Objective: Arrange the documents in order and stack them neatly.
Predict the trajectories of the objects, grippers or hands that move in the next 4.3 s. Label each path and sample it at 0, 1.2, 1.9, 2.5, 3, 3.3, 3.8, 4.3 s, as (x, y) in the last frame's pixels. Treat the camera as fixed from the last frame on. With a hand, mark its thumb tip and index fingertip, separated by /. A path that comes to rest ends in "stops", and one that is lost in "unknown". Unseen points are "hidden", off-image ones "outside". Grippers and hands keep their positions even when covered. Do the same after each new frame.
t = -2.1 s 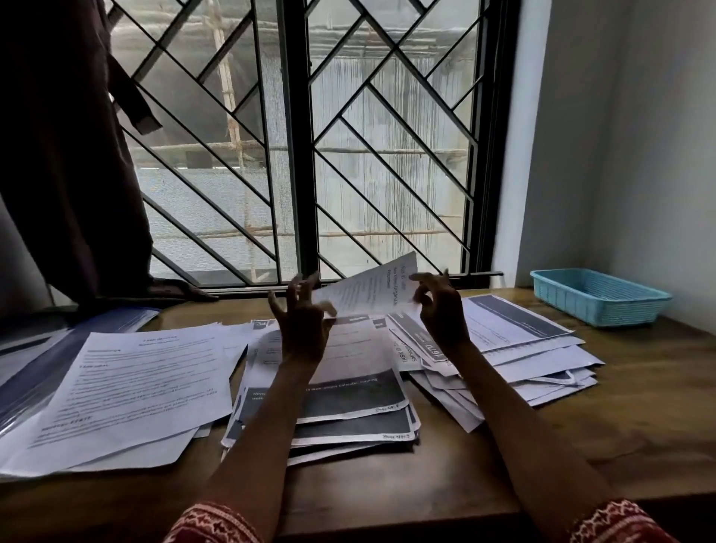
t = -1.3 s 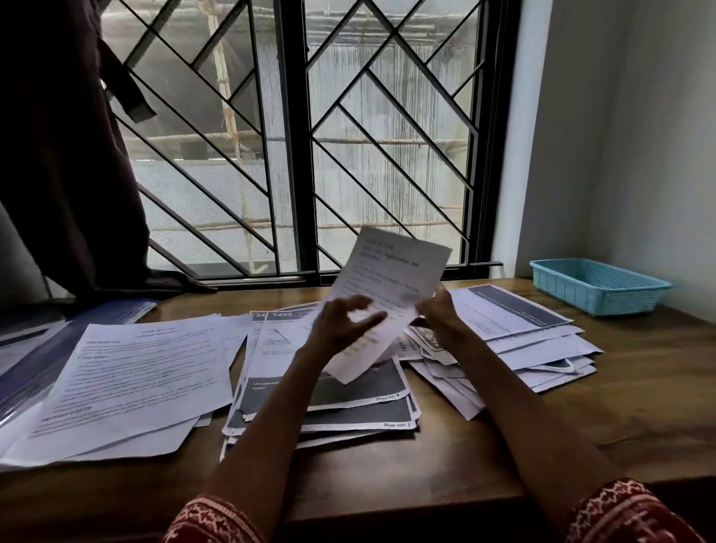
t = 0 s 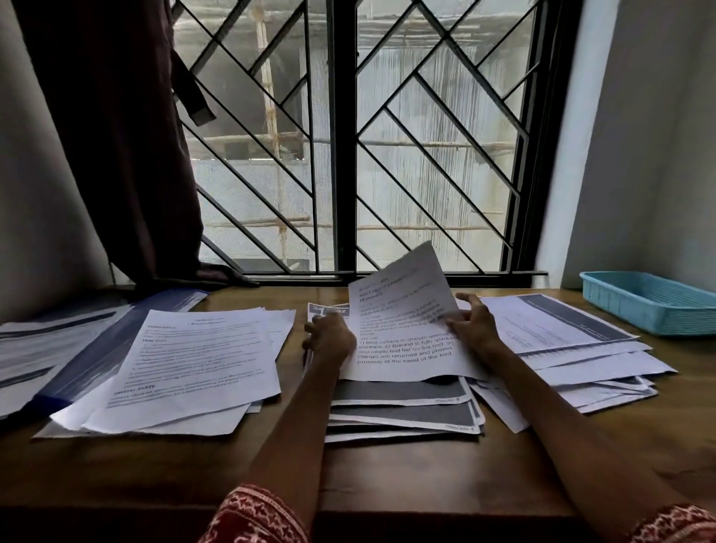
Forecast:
bed linen task sheet: (405, 319) (227, 352) (286, 342) (285, 340) (343, 284) (350, 278) stops
bunch of white text sheets: (196, 364) (196, 364) (196, 364) (178, 362) (198, 334) (189, 327) (190, 326) (198, 341)
left hand: (346, 340)/(332, 319) (178, 362)/(158, 353) (174, 365)/(131, 354) (173, 367)/(136, 340) (128, 337)/(123, 344) (120, 333)/(120, 338) (124, 334)/(119, 335) (129, 354)/(119, 345)
right hand: (446, 323)/(456, 297) (261, 346)/(278, 316) (338, 323)/(336, 315) (338, 325)/(333, 317) (390, 319)/(392, 297) (395, 318)/(397, 296) (396, 320)/(398, 301) (396, 317)/(395, 302)

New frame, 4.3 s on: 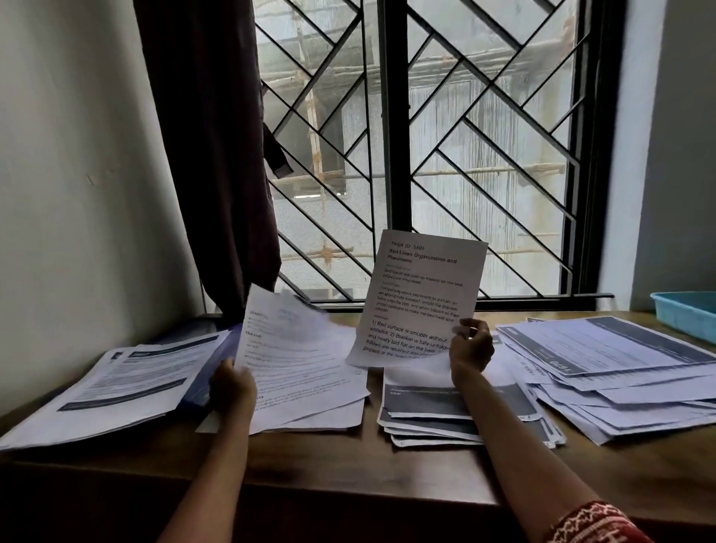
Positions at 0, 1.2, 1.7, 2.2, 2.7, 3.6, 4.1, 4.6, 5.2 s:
bed linen task sheet: (423, 300) (338, 377) (337, 378) (314, 381) (307, 383) (300, 385) stops
bunch of white text sheets: (296, 358) (261, 374) stops
dark-banded sheet numbered 1670: (599, 345) (599, 345) (599, 345) (599, 345) (599, 345) (618, 348) (522, 327) (480, 320) (473, 345)
left hand: (240, 369)/(231, 363) (293, 364)/(294, 350) (289, 362)/(292, 356) (289, 369)/(263, 340) (368, 377)/(314, 363) (420, 342)/(417, 338) (476, 341)/(458, 334) (437, 320)/(432, 316) (411, 312)/(412, 316)
right hand: (464, 339)/(461, 325) (390, 353)/(400, 326) (392, 356)/(399, 332) (402, 345)/(408, 326) (429, 328)/(423, 313) (540, 340)/(539, 333) (519, 319)/(524, 304) (514, 319)/(529, 287) (500, 324)/(500, 319)

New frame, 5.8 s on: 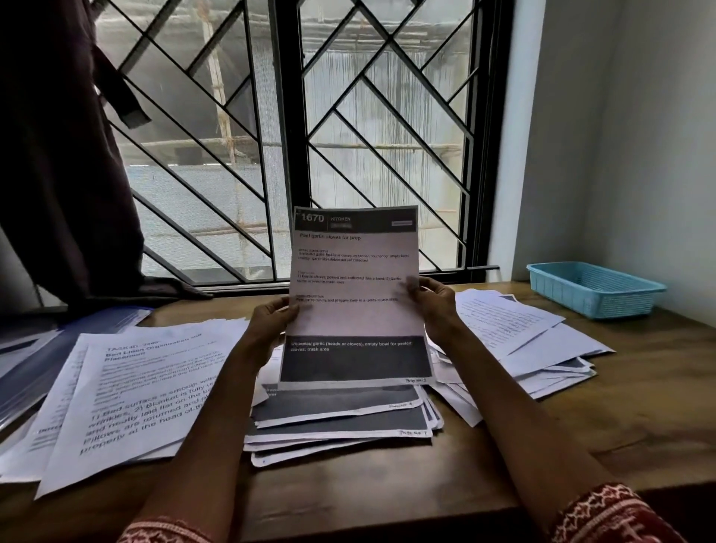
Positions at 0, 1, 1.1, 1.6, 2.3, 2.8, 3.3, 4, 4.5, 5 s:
dark-banded sheet numbered 1670: (356, 296) (355, 354) (354, 356) (338, 372) stops
coffee table task sheet: (498, 319) (498, 319) (481, 323) (390, 239) (296, 303) (363, 306) (339, 334) (334, 313) (175, 361) (135, 400)
left hand: (304, 307)/(306, 298) (337, 358)/(308, 343) (337, 357)/(308, 342) (286, 281)/(290, 306) (260, 316)/(260, 312) (303, 302)/(308, 314) (290, 320)/(292, 313) (296, 325)/(265, 296) (107, 349)/(89, 336) (236, 342)/(222, 329)
right hand: (403, 284)/(406, 281) (401, 337)/(420, 331) (404, 332)/(421, 327) (398, 272)/(387, 261) (397, 281)/(401, 282) (404, 309)/(404, 292) (391, 324)/(378, 303) (381, 302)/(391, 275) (395, 312)/(395, 294) (425, 326)/(435, 314)

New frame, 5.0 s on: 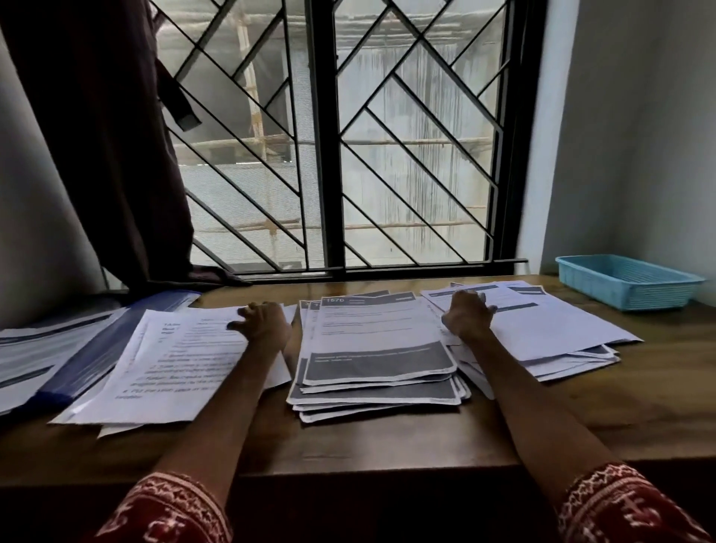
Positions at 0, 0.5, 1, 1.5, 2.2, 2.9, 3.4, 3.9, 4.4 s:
sheet with two thin dark stripes: (539, 322) (539, 322) (537, 322) (401, 306) (385, 336) (389, 337) (390, 336) (378, 319) (298, 270)
left hand: (275, 322)/(263, 311) (343, 321)/(341, 316) (364, 329)/(353, 320) (367, 311)/(371, 298) (340, 333)/(350, 320) (341, 336)/(344, 322) (344, 332)/(346, 321) (339, 316)/(336, 308) (204, 307)/(202, 297)
right hand: (449, 312)/(459, 302) (461, 304)/(460, 298) (446, 307)/(446, 301) (369, 318)/(368, 309) (422, 296)/(421, 292) (424, 306)/(424, 298) (428, 307)/(428, 298) (421, 290)/(425, 280) (340, 272)/(339, 255)

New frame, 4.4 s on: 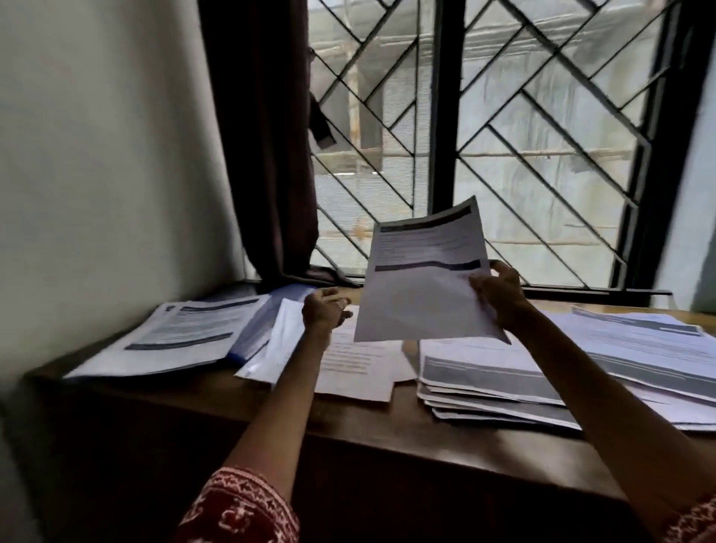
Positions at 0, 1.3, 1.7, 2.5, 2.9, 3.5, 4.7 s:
sheet with two thin dark stripes: (427, 278) (218, 322) stops
dark-banded sheet numbered 2701: (649, 349) (649, 349) (649, 349) (649, 349) (691, 358) (558, 311) (548, 344)
left hand: (346, 301)/(344, 292) (99, 307)/(103, 334) (330, 292)/(327, 296) (529, 347)/(533, 354) (534, 329)/(533, 344) (500, 326)/(513, 313) (468, 331)/(457, 289)
right hand: (470, 284)/(469, 267) (296, 291)/(301, 282) (459, 293)/(456, 286) (581, 347)/(596, 336) (591, 328)/(583, 318) (604, 299)/(611, 300) (544, 335)/(558, 315)

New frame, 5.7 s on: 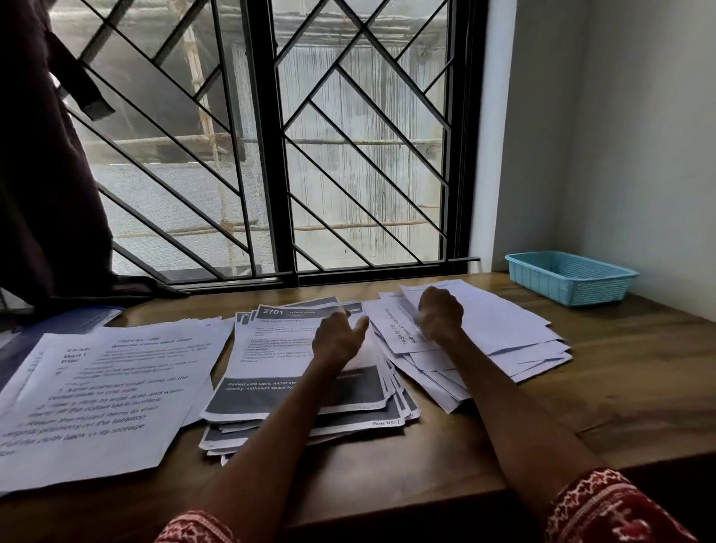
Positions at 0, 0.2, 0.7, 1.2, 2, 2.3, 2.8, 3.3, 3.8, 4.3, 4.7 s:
half-blank small-print sheet: (481, 313) (369, 312) (355, 298) (353, 310) (317, 302) (261, 295) (148, 330) (272, 312) (406, 326) (555, 348) (586, 348)
left hand: (366, 312)/(346, 311) (363, 292)/(367, 306) (331, 322)/(325, 314) (305, 329)/(309, 325) (282, 325)/(274, 319) (230, 315)/(218, 309) (114, 356)/(114, 345) (211, 310)/(219, 323) (358, 341)/(341, 311) (451, 323)/(424, 310) (410, 315)/(400, 317)
right hand: (421, 310)/(423, 305) (359, 304)/(359, 300) (406, 292)/(421, 285) (402, 308)/(408, 294) (378, 294)/(384, 286) (333, 284)/(340, 275) (251, 301)/(262, 286) (344, 302)/(353, 291) (465, 315)/(467, 300) (509, 336)/(524, 336) (445, 335)/(447, 318)

